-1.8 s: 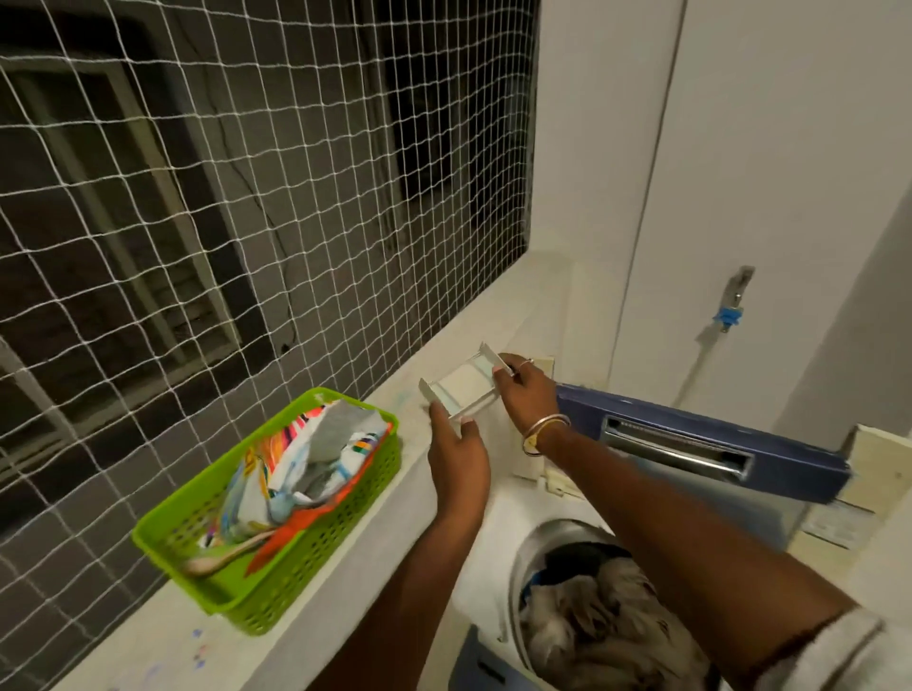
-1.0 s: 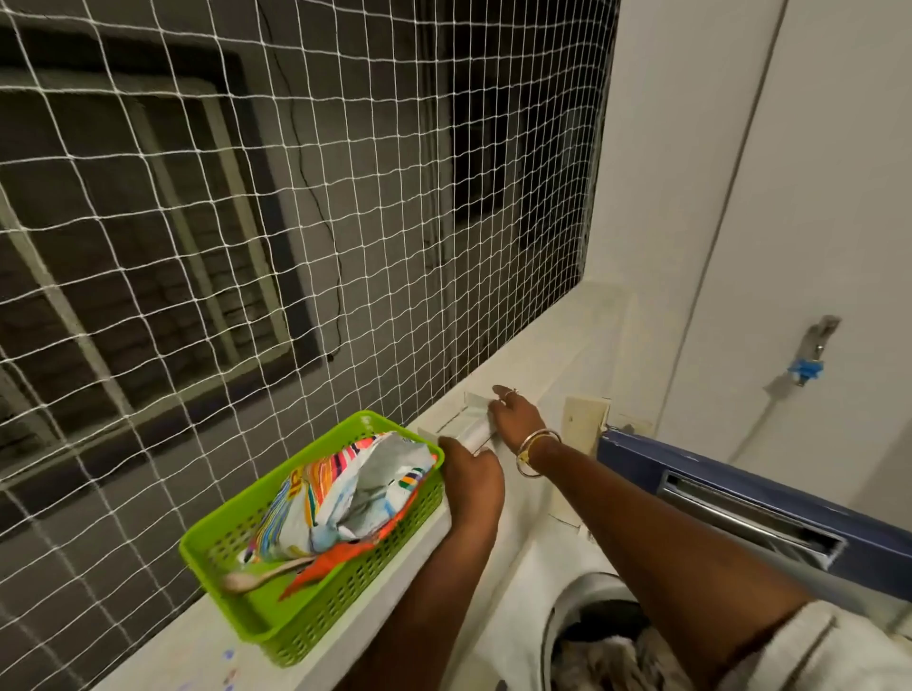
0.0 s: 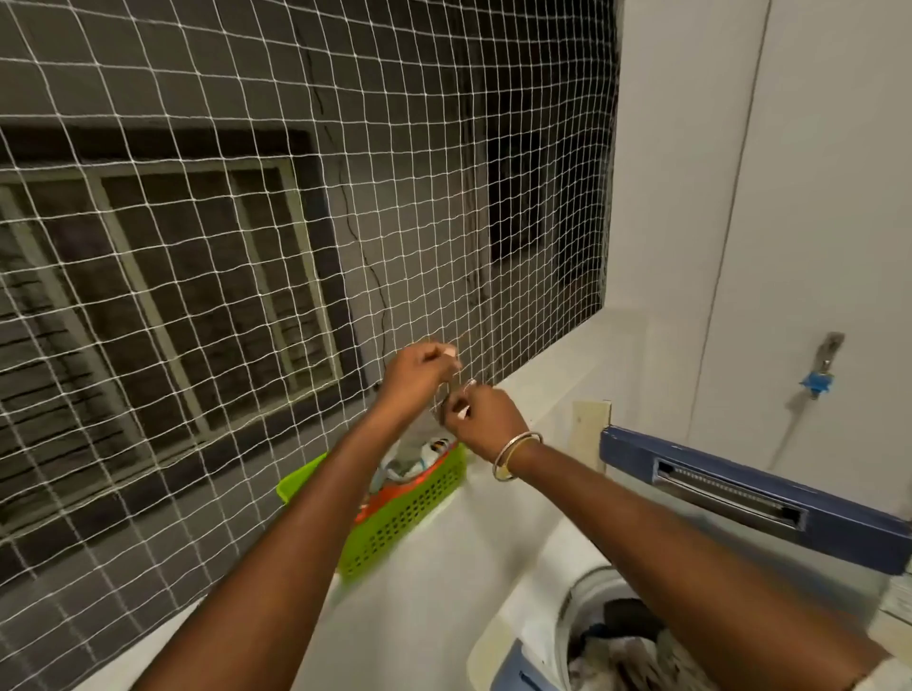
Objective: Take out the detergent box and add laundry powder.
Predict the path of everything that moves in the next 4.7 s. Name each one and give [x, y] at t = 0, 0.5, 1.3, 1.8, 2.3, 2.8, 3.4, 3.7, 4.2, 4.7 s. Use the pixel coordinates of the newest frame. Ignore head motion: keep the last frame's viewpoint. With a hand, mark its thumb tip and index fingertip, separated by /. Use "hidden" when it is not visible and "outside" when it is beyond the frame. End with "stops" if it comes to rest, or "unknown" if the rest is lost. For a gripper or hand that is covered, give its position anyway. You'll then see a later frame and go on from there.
small spoon: hidden hidden hidden hidden hidden hidden hidden [452, 420] [478, 397] [494, 385]
left hand: [457, 358]/[466, 359] [419, 378]/[436, 390] [429, 380]/[450, 392] [429, 372]/[448, 386] [431, 373]/[450, 386] [431, 375]/[448, 388] [440, 372]/[452, 384] [446, 368]/[459, 381] [461, 366]/[468, 379] [468, 381]/[467, 393]
right hand: [445, 418]/[447, 425] [422, 430]/[429, 430] [430, 443]/[432, 438] [424, 433]/[418, 437] [409, 437]/[407, 447] [397, 447]/[397, 444] [457, 421]/[439, 421] [478, 410]/[464, 408] [524, 368]/[510, 371] [532, 369]/[520, 371]

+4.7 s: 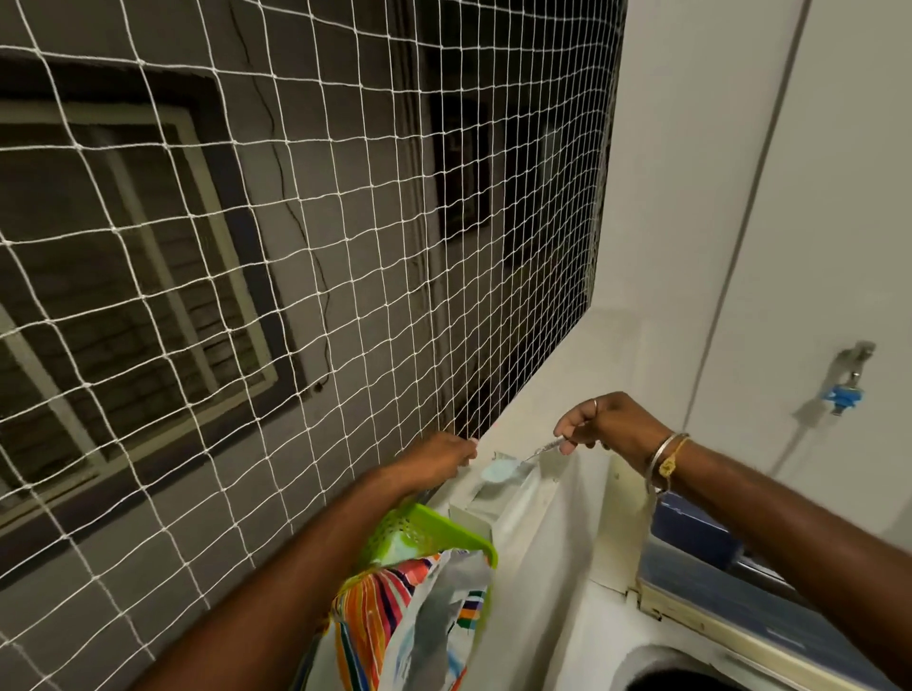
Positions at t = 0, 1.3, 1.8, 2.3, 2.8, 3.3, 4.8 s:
small spoon: [523, 459] [532, 463] [543, 496] [486, 564] hidden hidden [515, 476]
left hand: [475, 443]/[477, 463] [485, 455]/[486, 467] [450, 468]/[463, 477] [458, 472]/[474, 484] [457, 471]/[476, 482] [470, 454]/[482, 468] [477, 452]/[472, 469]
right hand: [577, 434]/[562, 437] [570, 426]/[557, 430] [597, 454]/[583, 452] [517, 539]/[500, 536] [445, 607]/[437, 628] [508, 561]/[479, 561] [554, 439]/[539, 444]

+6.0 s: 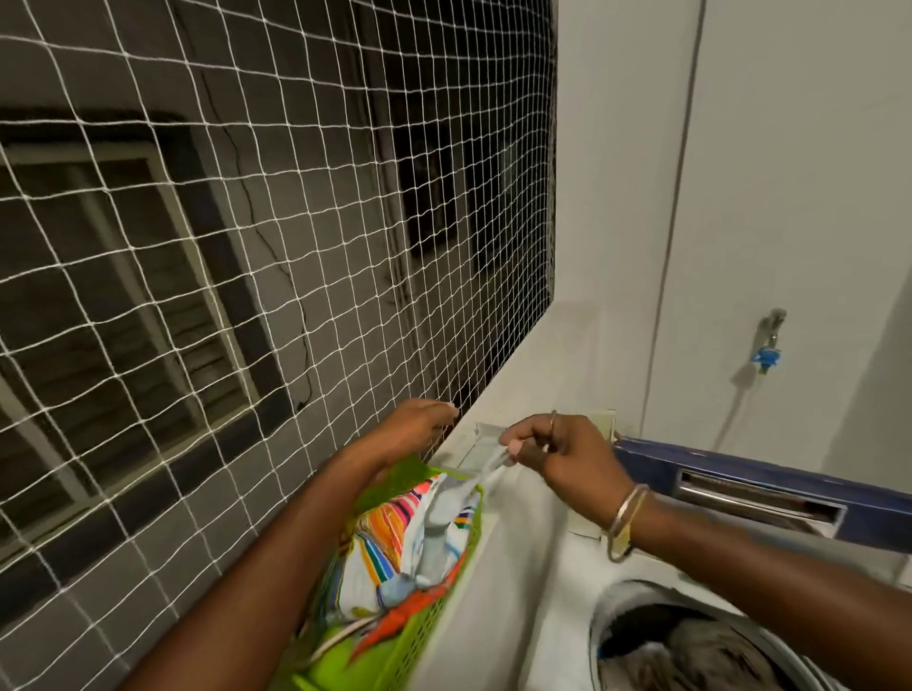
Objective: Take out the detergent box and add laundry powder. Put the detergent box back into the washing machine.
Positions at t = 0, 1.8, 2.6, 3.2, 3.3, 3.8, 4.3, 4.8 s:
white plastic detergent box: [482, 449] [502, 458] [555, 441] [606, 509] [615, 520] [703, 596] [732, 615] [725, 615]
left hand: [456, 410]/[465, 413] [478, 441]/[463, 439] [514, 455]/[504, 443] [565, 515]/[567, 496] [576, 529]/[579, 507] [652, 592]/[659, 579] [687, 612]/[688, 588] [682, 615]/[679, 590]
right hand: [514, 447]/[502, 447] [513, 422]/[520, 428] [582, 436]/[577, 439] [644, 522]/[637, 530] [657, 543]/[650, 546] [745, 628]/[743, 640] [775, 649]/[765, 645] [768, 644]/[758, 632]

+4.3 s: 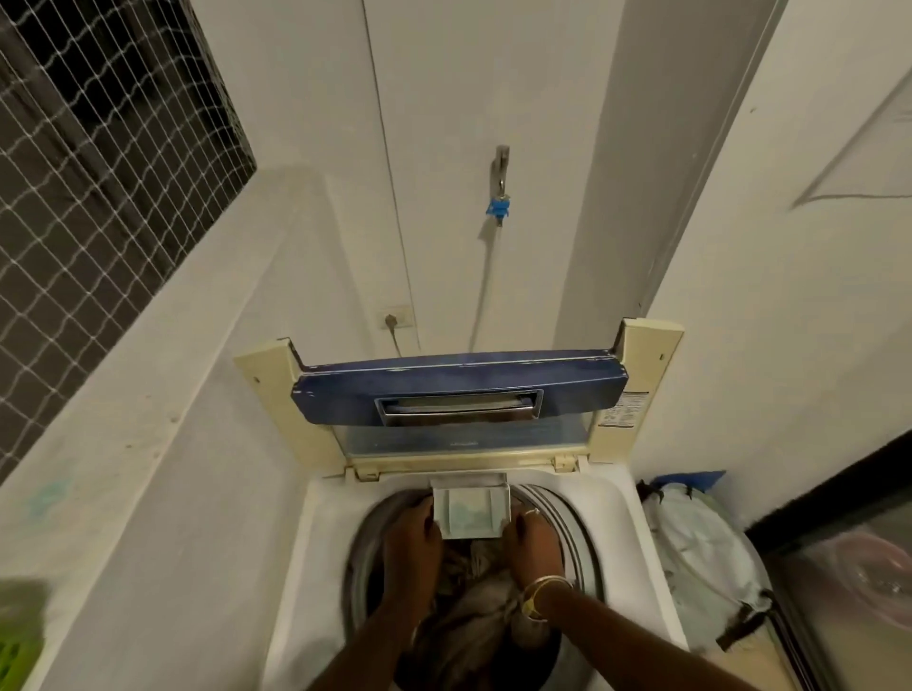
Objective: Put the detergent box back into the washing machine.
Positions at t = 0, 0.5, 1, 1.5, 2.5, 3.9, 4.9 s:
left hand: [432, 522]/[433, 494] [434, 518]/[432, 491] [435, 529]/[427, 502] [434, 514]/[428, 487] [433, 503]/[439, 506] stops
right hand: [508, 522]/[501, 521] [505, 516]/[499, 505] [503, 520]/[500, 511] [504, 511]/[501, 493] [505, 498]/[501, 506] stops

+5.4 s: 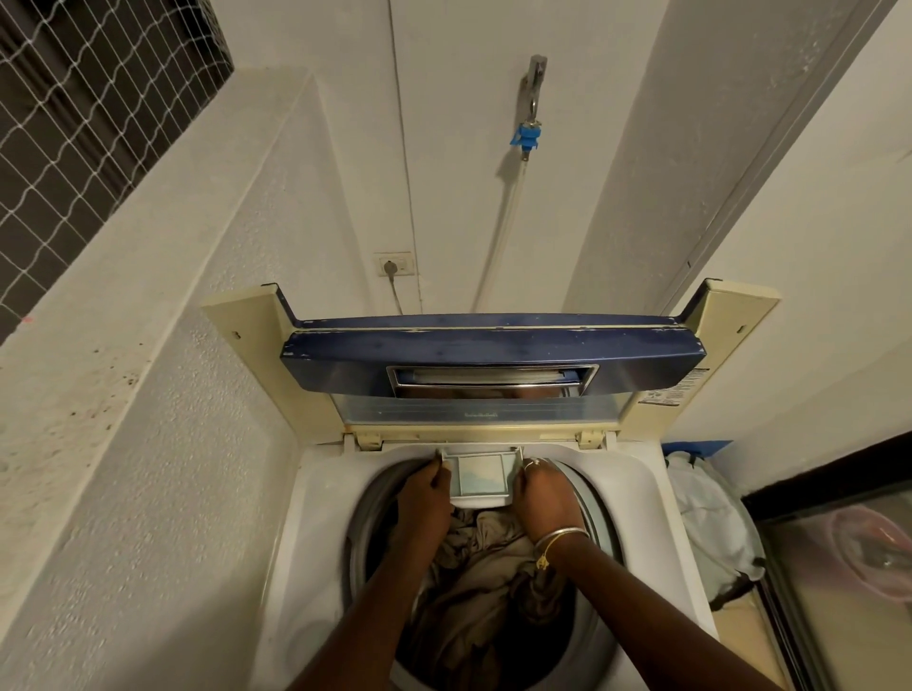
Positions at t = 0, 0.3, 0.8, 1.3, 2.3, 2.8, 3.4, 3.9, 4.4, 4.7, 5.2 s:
left hand: [447, 463]/[440, 456] [447, 466]/[442, 457] [444, 462]/[442, 457] [446, 461]/[442, 455] [446, 461]/[441, 457] [444, 458]/[449, 467] [448, 459]/[440, 455] [445, 457]/[444, 472] [444, 456]/[446, 466] [444, 462]/[444, 457] [449, 481]/[443, 468]
right hand: [519, 472]/[519, 481] [520, 475]/[519, 484] [519, 470]/[518, 484] [519, 469]/[517, 482] [522, 475]/[521, 490] [523, 469]/[525, 487] [526, 474]/[526, 494] [519, 475]/[521, 494] [522, 469]/[524, 489] [522, 477]/[522, 494] [529, 490]/[529, 507]

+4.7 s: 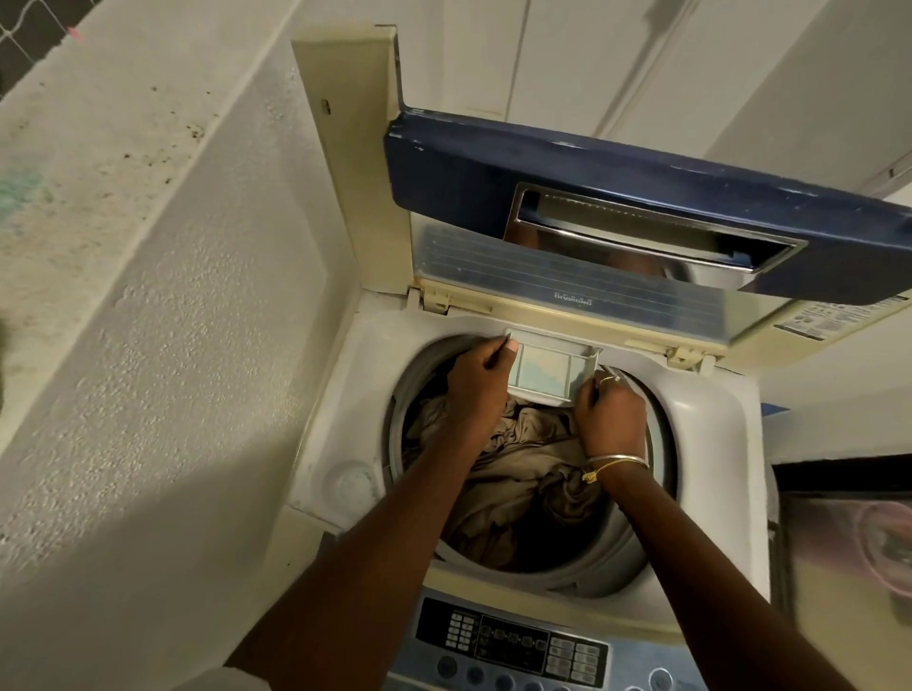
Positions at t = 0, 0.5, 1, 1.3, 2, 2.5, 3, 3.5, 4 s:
left hand: [513, 343]/[511, 340] [515, 364]/[507, 351] [509, 349]/[507, 351] [509, 349]/[506, 349] [508, 352]/[500, 348] [507, 359]/[498, 352] [510, 354]/[499, 345] [512, 346]/[505, 346] [514, 345]/[504, 340]

